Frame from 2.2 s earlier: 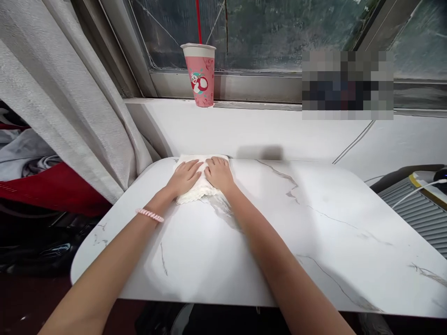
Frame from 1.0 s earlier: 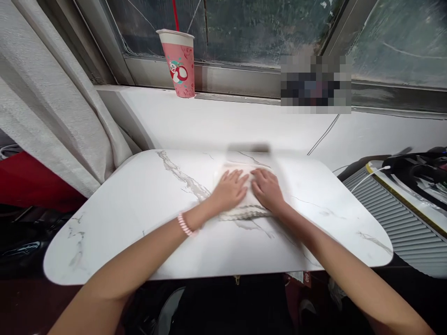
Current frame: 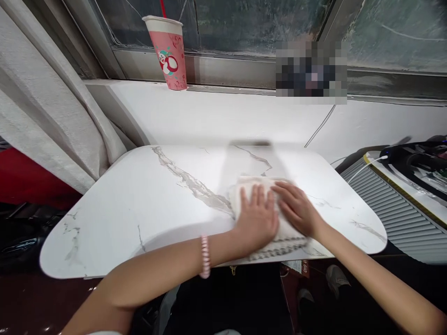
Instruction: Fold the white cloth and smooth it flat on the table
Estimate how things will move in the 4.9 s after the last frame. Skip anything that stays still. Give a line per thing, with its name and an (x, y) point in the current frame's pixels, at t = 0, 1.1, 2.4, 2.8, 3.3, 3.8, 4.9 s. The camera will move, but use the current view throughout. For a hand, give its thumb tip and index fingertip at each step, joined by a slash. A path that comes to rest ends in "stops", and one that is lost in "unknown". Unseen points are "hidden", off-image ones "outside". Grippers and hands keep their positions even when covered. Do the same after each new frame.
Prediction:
white cloth with scalloped edges: (270, 219) (244, 159) (213, 209) (195, 166) (196, 159) (192, 182) (156, 170)
left hand: (278, 212)/(270, 192) (244, 153)/(245, 147) (213, 205)/(218, 188) (193, 160)/(198, 154) (192, 153)/(195, 145) (186, 175)/(193, 163) (156, 164)/(163, 156)
right hand: (278, 201)/(269, 190) (250, 151)/(245, 146) (220, 197)/(217, 187) (202, 157)/(198, 153) (202, 150)/(198, 146) (198, 175)/(196, 166) (160, 164)/(158, 160)

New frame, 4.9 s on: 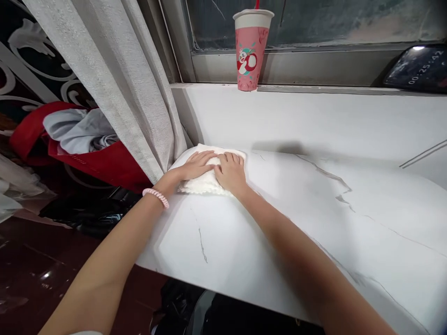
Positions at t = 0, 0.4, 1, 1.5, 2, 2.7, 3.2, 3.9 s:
white cloth with scalloped edges: (213, 169) (211, 158) (199, 175) (166, 239) (192, 185) (207, 159) (207, 159) (174, 223)
left hand: (214, 164)/(219, 156) (211, 152)/(215, 145) (197, 172)/(203, 162) (163, 229)/(170, 207) (194, 175)/(197, 168) (205, 150)/(208, 145) (206, 150)/(209, 146) (177, 208)/(185, 197)
right hand: (218, 164)/(215, 159) (216, 152)/(214, 148) (203, 170)/(204, 162) (168, 231)/(171, 208) (196, 180)/(196, 169) (209, 153)/(207, 148) (210, 152)/(209, 147) (178, 212)/(183, 192)

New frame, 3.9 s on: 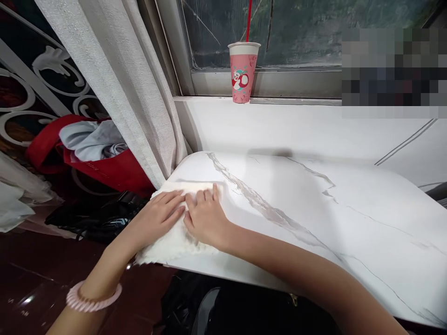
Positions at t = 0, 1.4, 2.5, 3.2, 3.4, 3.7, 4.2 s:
white cloth with scalloped edges: (180, 221) (207, 164) (211, 168) (215, 188) (217, 194) (220, 208) (224, 241)
left hand: (183, 208)/(189, 198) (205, 155)/(208, 154) (209, 159)/(211, 157) (213, 178)/(215, 171) (215, 183)/(215, 175) (221, 198)/(221, 186) (225, 228)/(227, 210)
right hand: (184, 211)/(187, 194) (209, 156)/(205, 152) (213, 161)/(211, 154) (209, 192)/(214, 171) (206, 204)/(216, 174) (205, 223)/(221, 185) (212, 265)/(220, 210)

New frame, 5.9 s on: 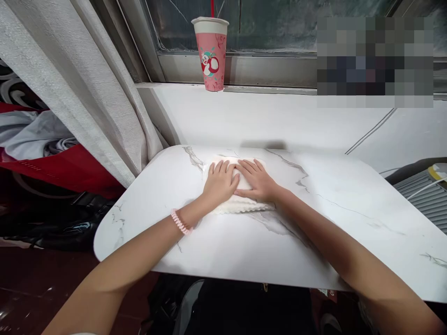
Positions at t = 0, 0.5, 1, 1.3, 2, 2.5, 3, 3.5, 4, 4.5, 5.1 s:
white cloth with scalloped edges: (236, 186) (257, 231) (265, 224) (266, 186) (270, 161) (269, 163) (277, 190) (292, 232) (301, 230) (297, 175) (294, 165)
left hand: (236, 174)/(235, 168) (262, 221)/(255, 199) (269, 218)/(262, 195) (268, 178)/(265, 166) (271, 150)/(270, 147) (271, 154)/(270, 149) (277, 183)/(275, 170) (302, 224)/(294, 200) (314, 223)/(305, 200) (304, 170)/(299, 161) (299, 153)/(295, 151)
right hand: (232, 193)/(234, 167) (254, 247)/(250, 199) (265, 229)/(256, 192) (267, 177)/(258, 164) (272, 148)/(266, 144) (274, 151)/(268, 148) (280, 181)/(273, 169) (301, 222)/(292, 197) (311, 217)/(302, 196) (304, 167)/(294, 160) (299, 152)/(292, 147)

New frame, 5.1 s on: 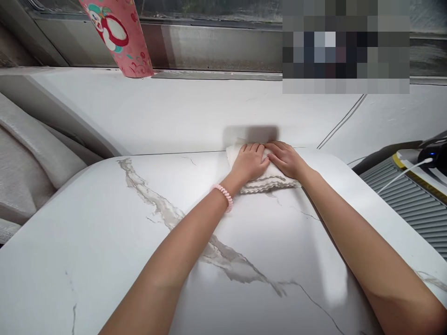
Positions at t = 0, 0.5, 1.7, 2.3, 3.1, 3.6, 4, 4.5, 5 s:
white cloth with scalloped edges: (264, 168) (263, 167) (313, 257) (338, 284) (282, 182) (271, 171) (268, 169) (267, 171) (269, 201)
left hand: (267, 155)/(264, 152) (267, 156)/(264, 149) (332, 256)/(322, 222) (357, 286)/(343, 244) (290, 175)/(289, 164) (278, 160)/(278, 153) (275, 156)/(275, 151) (275, 162)/(274, 153) (280, 200)/(276, 181)
right hand: (268, 154)/(260, 147) (268, 153)/(260, 146) (329, 244)/(316, 216) (350, 268)/(333, 233) (290, 170)/(280, 161) (279, 157)/(271, 150) (276, 153)/(269, 147) (276, 159)/(270, 150) (277, 195)/(270, 175)

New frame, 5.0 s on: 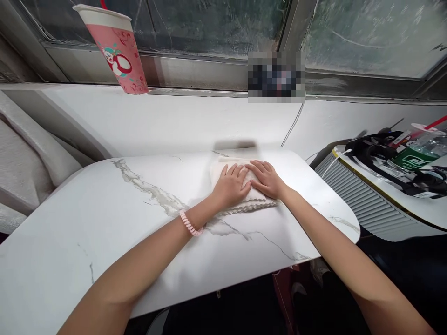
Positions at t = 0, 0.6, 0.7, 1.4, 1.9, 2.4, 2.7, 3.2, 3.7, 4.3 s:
white cloth with scalloped edges: (243, 185) (244, 199) (244, 201) (250, 235) (248, 236) (245, 235) (232, 217) (214, 177) (209, 165) (209, 167)
left hand: (249, 182)/(248, 170) (255, 203)/(249, 182) (257, 207)/(250, 183) (273, 249)/(257, 210) (271, 246)/(257, 207) (256, 225)/(252, 200) (240, 204)/(241, 186) (220, 167)/(223, 158) (215, 154)/(218, 149) (214, 159)/(217, 152)
right hand: (248, 180)/(243, 166) (248, 194)/(243, 177) (248, 196)/(243, 179) (256, 232)/(249, 204) (255, 220)/(243, 201) (249, 214)/(237, 197) (238, 196)/(227, 183) (220, 162)/(216, 158) (215, 150)/(212, 148) (215, 154)/(212, 153)

